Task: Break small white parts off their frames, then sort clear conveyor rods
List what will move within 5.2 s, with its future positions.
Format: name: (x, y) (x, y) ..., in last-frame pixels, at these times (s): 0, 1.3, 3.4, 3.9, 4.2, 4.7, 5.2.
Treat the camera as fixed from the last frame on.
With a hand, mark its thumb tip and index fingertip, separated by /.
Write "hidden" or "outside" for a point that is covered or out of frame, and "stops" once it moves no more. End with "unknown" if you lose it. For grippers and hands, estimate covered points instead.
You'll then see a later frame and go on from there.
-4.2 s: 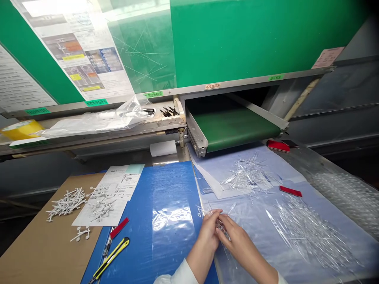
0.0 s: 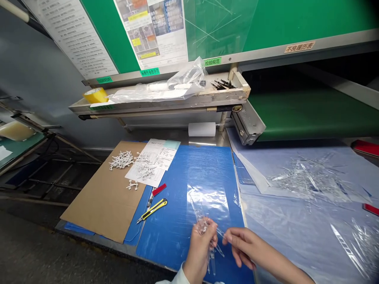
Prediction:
bunch of clear plastic rods: (205, 235) (179, 235) (200, 222) (192, 233) (187, 240) (178, 252) (173, 244)
clear plastic rod: (219, 232) (207, 229) hidden hidden hidden (209, 223) (209, 223)
left hand: (215, 220)/(213, 225) (182, 220)/(180, 220) (222, 216)/(218, 219) unknown
right hand: (226, 234)/(226, 246) (225, 230)/(222, 232) (220, 228)/(214, 221) unknown

